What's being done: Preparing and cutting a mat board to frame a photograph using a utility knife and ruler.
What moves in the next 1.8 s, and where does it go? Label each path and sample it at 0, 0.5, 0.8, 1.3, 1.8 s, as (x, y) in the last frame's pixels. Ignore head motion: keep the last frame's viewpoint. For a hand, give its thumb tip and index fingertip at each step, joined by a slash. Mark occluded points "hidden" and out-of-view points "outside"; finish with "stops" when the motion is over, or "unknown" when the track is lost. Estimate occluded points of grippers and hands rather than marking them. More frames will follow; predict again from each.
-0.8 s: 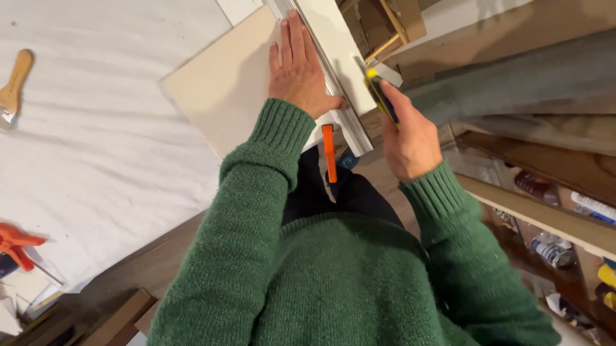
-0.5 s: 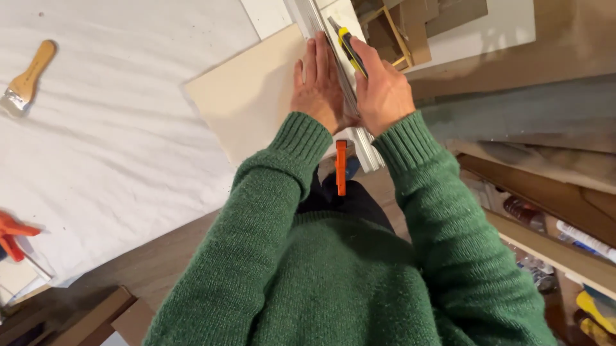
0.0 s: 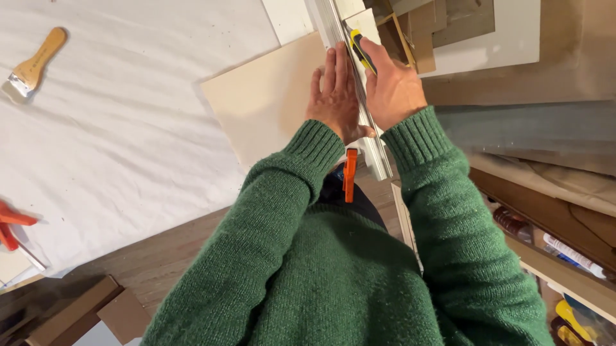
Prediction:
yellow and black utility knife: (361, 51) (383, 97) (422, 200) (398, 105) (359, 47)
right hand: (371, 71)/(366, 36) (393, 117)/(387, 89) (434, 216)/(429, 190) (403, 128)/(406, 92) (365, 68)/(364, 31)

